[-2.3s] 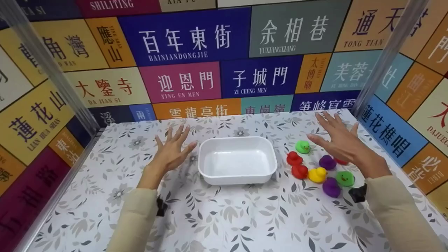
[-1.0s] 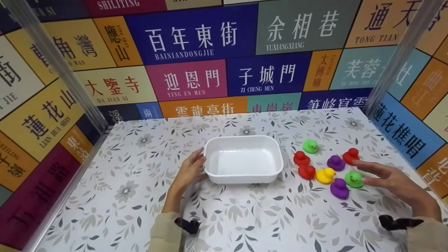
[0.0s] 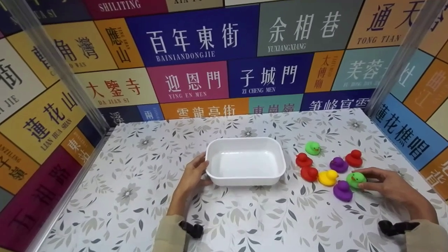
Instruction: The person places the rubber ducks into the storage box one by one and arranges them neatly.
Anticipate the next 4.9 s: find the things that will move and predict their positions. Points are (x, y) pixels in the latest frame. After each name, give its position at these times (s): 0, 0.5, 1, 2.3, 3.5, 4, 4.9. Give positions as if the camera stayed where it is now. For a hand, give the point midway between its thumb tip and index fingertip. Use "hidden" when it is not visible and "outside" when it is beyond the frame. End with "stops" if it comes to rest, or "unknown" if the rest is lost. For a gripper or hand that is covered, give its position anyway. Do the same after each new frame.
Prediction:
green rubber duck: (356, 180) (361, 167) (342, 150) (261, 134) (224, 143) (220, 147) (220, 157)
right hand: (357, 175) (361, 164) (344, 147) (265, 131) (228, 141) (225, 145) (227, 150)

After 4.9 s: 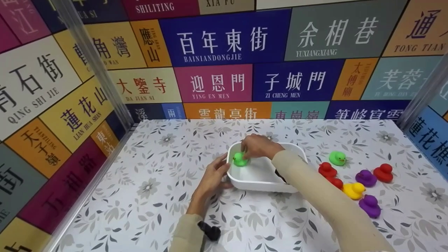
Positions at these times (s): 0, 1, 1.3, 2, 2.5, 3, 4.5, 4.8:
right hand: (247, 153) (263, 143) (282, 139) (375, 143) (397, 152) (393, 162) unknown

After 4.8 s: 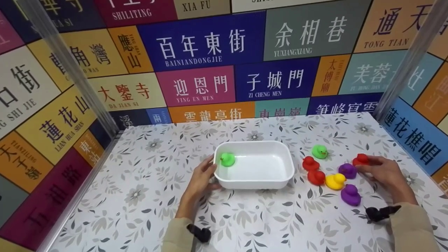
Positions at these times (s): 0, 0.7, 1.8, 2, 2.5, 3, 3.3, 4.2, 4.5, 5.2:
red rubber duck: (361, 161) (364, 151) (303, 139) (293, 140) (270, 142) (249, 142) (239, 147) (238, 153) (240, 157) (241, 160)
right hand: (365, 157) (369, 147) (308, 136) (297, 137) (275, 139) (254, 140) (245, 145) (245, 150) (245, 152) (250, 155)

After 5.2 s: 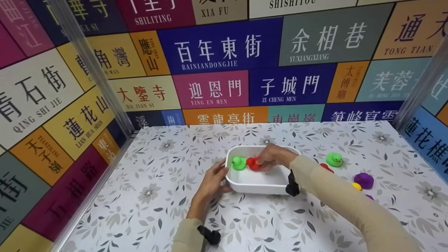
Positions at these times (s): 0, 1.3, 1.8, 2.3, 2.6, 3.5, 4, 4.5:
right hand: (262, 160) (273, 147) (304, 144) (344, 144) (361, 152) (373, 170) (369, 173) (365, 175)

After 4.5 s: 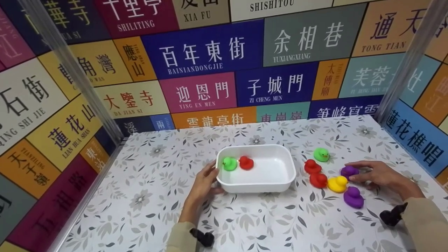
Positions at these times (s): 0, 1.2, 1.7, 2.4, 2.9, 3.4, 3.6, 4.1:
purple rubber duck: (349, 172) (345, 158) (329, 152) (297, 150) (281, 146) (267, 145) (264, 147) (259, 153)
right hand: (350, 168) (349, 154) (332, 148) (299, 147) (284, 142) (271, 141) (267, 143) (262, 151)

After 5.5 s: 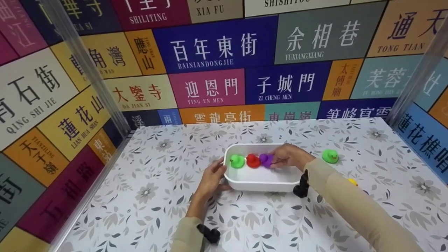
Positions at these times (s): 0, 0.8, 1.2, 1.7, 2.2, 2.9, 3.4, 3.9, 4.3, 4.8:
right hand: (275, 156) (277, 154) (282, 148) (312, 140) (337, 149) (364, 172) (372, 186) (365, 192) stops

